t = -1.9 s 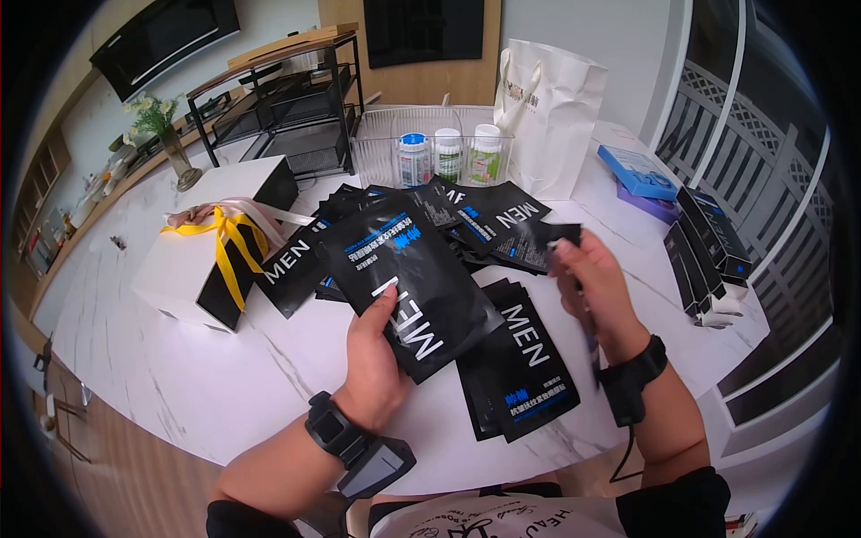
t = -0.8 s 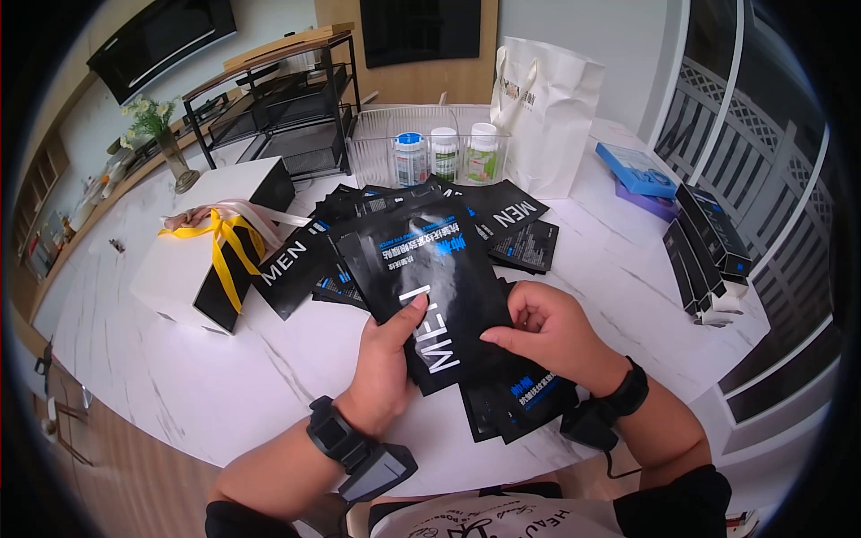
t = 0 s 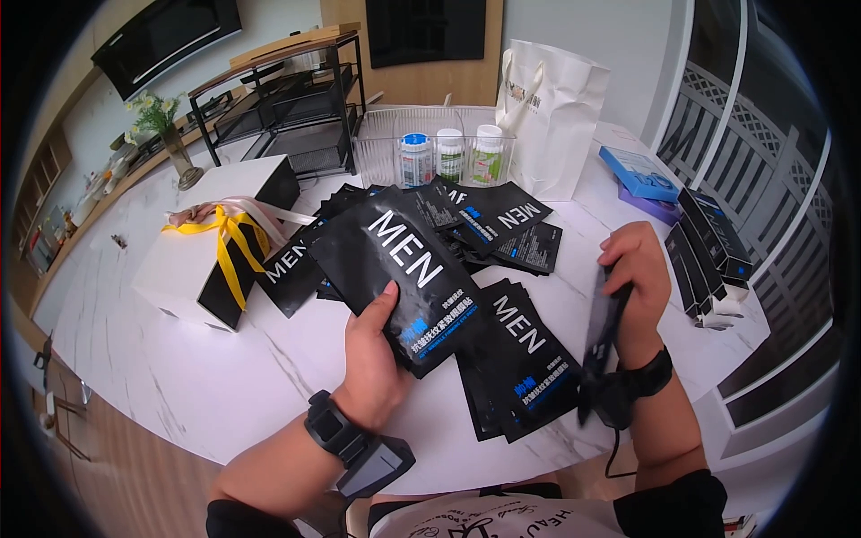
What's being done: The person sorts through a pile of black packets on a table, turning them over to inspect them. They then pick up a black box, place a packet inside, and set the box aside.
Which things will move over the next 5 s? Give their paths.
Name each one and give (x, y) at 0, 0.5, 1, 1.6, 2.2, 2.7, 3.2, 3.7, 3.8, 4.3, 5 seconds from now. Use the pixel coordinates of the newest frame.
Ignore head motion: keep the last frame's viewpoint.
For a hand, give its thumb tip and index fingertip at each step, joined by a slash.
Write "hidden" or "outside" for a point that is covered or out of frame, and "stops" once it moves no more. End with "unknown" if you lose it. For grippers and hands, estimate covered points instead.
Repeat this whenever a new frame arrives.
stack of black MEN packets: (397, 280) (399, 279) (431, 293) (430, 290) (421, 291) (409, 285) (427, 293) (421, 283) (418, 280) (402, 268) (399, 268)
black MEN packet: (601, 330) (545, 351) (557, 368) (557, 368) (557, 368) hidden hidden hidden hidden hidden hidden
black MEN packet: (401, 282) (401, 282) (439, 299) (457, 307) (522, 273) (528, 333) (547, 369) (547, 369) (547, 369) hidden hidden
black MEN packet: hidden hidden hidden hidden (435, 302) (418, 294) (441, 304) (467, 294) (474, 291) (521, 294) (529, 341)
left hand: (397, 287)/(416, 273) (396, 287)/(414, 273) (438, 304)/(446, 292) (459, 315)/(458, 295) (424, 296)/(440, 285) (401, 287)/(423, 276) (436, 299)/(443, 285) (451, 301)/(459, 288) (443, 297)/(454, 286) (397, 279)/(419, 268) (400, 278)/(417, 264)
right hand: (602, 276)/(613, 285) (515, 311)/(516, 300) (513, 309)/(516, 305) (501, 316)/(517, 324) (550, 266)/(553, 263) (535, 325)/(556, 320) (518, 306)/(538, 310) (515, 308)/(524, 319) (521, 298)/(518, 308) (543, 280)/(544, 289) (534, 322)/(550, 313)

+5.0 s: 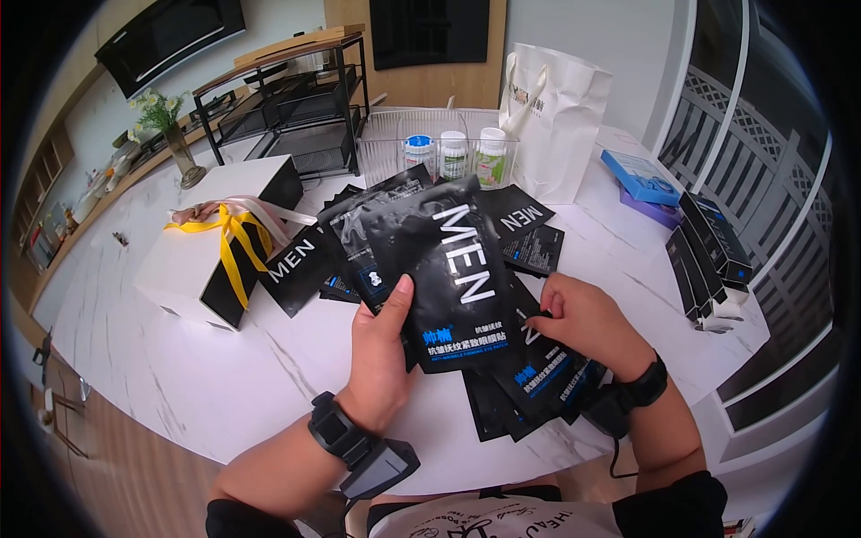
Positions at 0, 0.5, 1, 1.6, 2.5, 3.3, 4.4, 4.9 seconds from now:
stack of black MEN packets: (404, 269) (416, 268) (409, 256) (506, 352) (518, 364) (519, 283) (522, 303) (526, 296)
black MEN packet: (531, 343) (538, 365) hidden hidden hidden hidden hidden hidden
black MEN packet: (441, 276) (505, 272) (521, 339) hidden hidden hidden hidden hidden
left hand: (405, 278)/(421, 265) (429, 288)/(448, 282) (420, 300)/(424, 276) (466, 340)/(481, 320) (494, 366)/(483, 348) (502, 319)/(470, 251) (500, 333)/(486, 301) (500, 336)/(485, 313)
right hand: (536, 324)/(552, 315) (542, 284)/(546, 285) (542, 321)/(554, 312) (527, 320)/(513, 280) (526, 364)/(535, 335) (531, 315)/(543, 258) (704, 220)/(732, 205) (707, 237)/(727, 227)

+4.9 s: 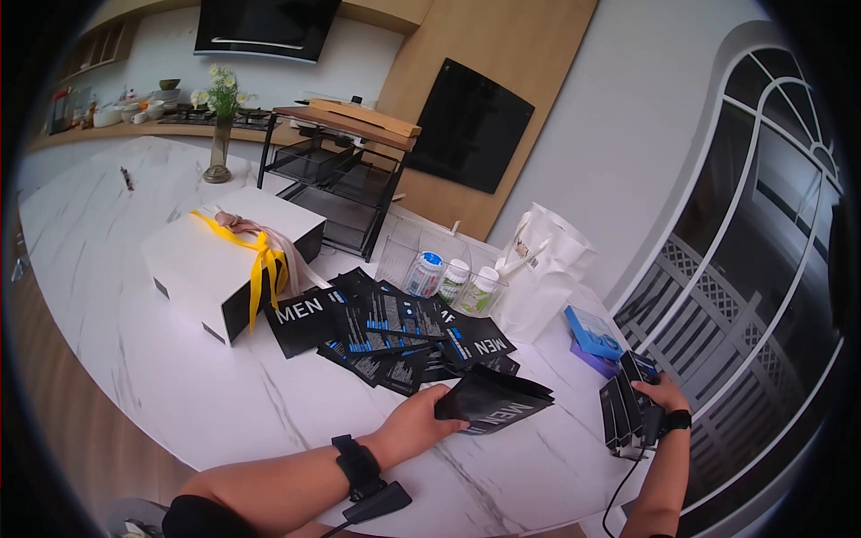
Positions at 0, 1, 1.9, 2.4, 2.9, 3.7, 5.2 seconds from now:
stack of black MEN packets: (492, 401) (468, 363) (592, 455) (597, 480) (548, 517) (549, 510) (587, 491)
black MEN box: (643, 381) (464, 458) (478, 434) (479, 435) (479, 437) (491, 444) (467, 419)
left hand: (467, 424)/(457, 406) (477, 411)/(481, 389) (505, 496)/(541, 446) (511, 474)/(523, 447) (500, 474)/(510, 460) (507, 487)/(527, 474) (476, 396)/(487, 411)
right hand: (636, 385)/(656, 379) (462, 484)/(476, 417) (582, 494)/(590, 473) (595, 508)/(606, 482) (573, 530)/(560, 513) (573, 522)/(556, 509) (593, 508)/(589, 474)

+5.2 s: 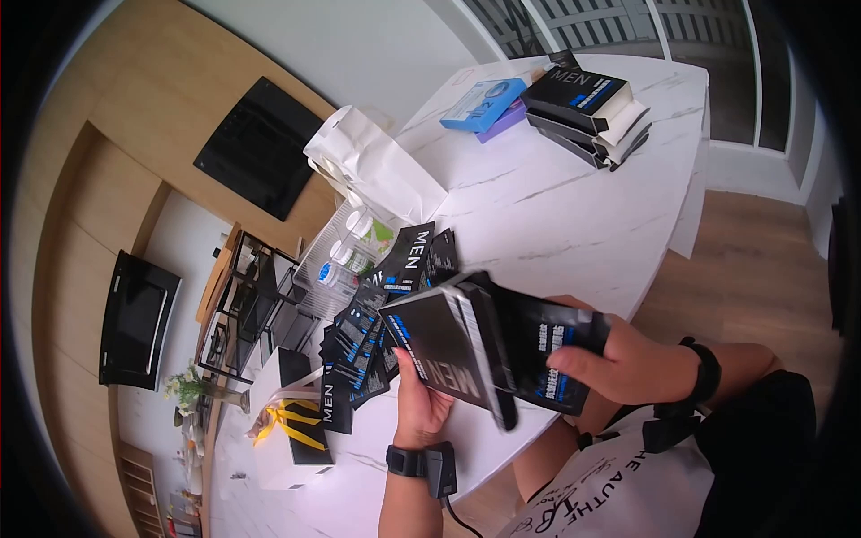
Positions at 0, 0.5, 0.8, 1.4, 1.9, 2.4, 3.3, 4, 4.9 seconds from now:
stack of black MEN packets: (531, 346) (525, 327) (568, 354) (543, 336) (575, 351) (584, 295) (561, 286) (555, 296) hidden
black MEN box: (437, 344) (424, 326) (425, 330) (391, 341) (426, 350) (431, 345) (449, 317) (471, 325) (454, 323)
left hand: (393, 349)/(432, 328) (381, 350)/(412, 327) (383, 351)/(411, 329) (397, 361)/(428, 342) (382, 358)/(424, 336) (381, 354)/(416, 332) (390, 354)/(420, 330) (405, 353)/(436, 329) (402, 356)/(423, 330)
right hand: (553, 366)/(529, 311) (572, 338)/(542, 290) (610, 356)/(567, 317) (621, 258)/(588, 240) (615, 288)/(577, 276) (635, 248)/(590, 233) (555, 271)/(546, 247) (534, 288)/(531, 225) (504, 329)/(486, 251)

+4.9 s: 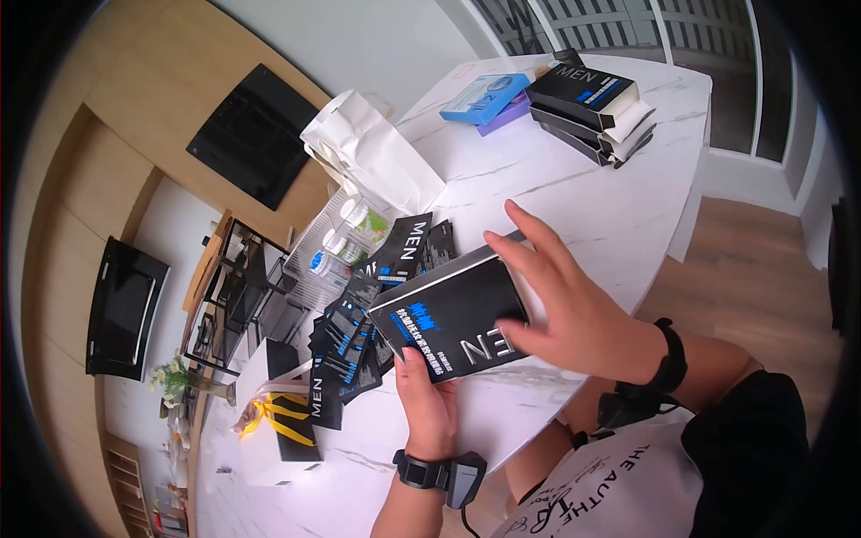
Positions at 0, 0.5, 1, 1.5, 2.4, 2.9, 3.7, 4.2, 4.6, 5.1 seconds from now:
black MEN box: (457, 315) (471, 313) (469, 312) (466, 305) (502, 167) (502, 168) (488, 166) (485, 167) (491, 179) (574, 281)
left hand: (399, 349)/(421, 323) (394, 344)/(429, 318) (407, 342)/(440, 320) (407, 344)/(443, 325) (419, 344)/(429, 319) (433, 344)/(437, 325) (436, 344)/(447, 334) (439, 344)/(450, 335) (450, 335)/(450, 315) (582, 372)/(596, 302)
right hand: (512, 322)/(498, 237) (535, 273)/(515, 221) (534, 279)/(515, 222) (514, 298)/(518, 215) (524, 157)/(543, 150) (544, 171)/(558, 142) (537, 183)/(511, 168) (537, 169)/(514, 162) (545, 191)/(538, 188) (653, 352)/(631, 327)

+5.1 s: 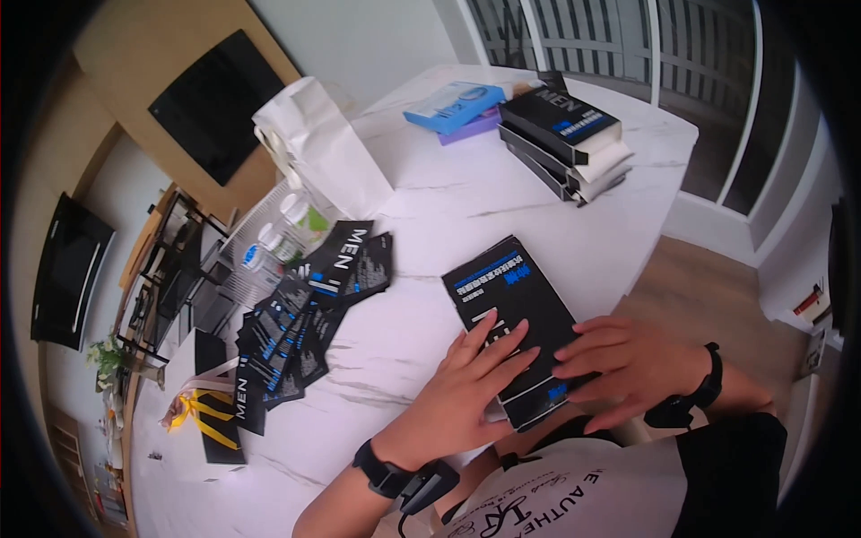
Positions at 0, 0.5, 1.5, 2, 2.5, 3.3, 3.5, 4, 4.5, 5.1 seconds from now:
black MEN box: (514, 330) (521, 344) (519, 336) (516, 333) (507, 323) (438, 171) (445, 175) stops
left hand: (510, 420)/(534, 354) (512, 431)/(541, 372) (519, 428)/(541, 370) (515, 422)/(538, 368) (509, 410)/(531, 358) (456, 355)/(448, 321) (452, 354)/(445, 321) (339, 357)/(342, 340) (318, 373)/(323, 362) (318, 371)/(325, 362)
right hand: (588, 412)/(568, 389) (573, 410)/(554, 408) (570, 397)/(549, 400) (568, 394)/(545, 401) (567, 383)/(548, 377) (462, 185)/(455, 188) (474, 184)/(463, 191) (350, 320)/(331, 283) (348, 313)/(328, 288) (344, 295)/(336, 295)

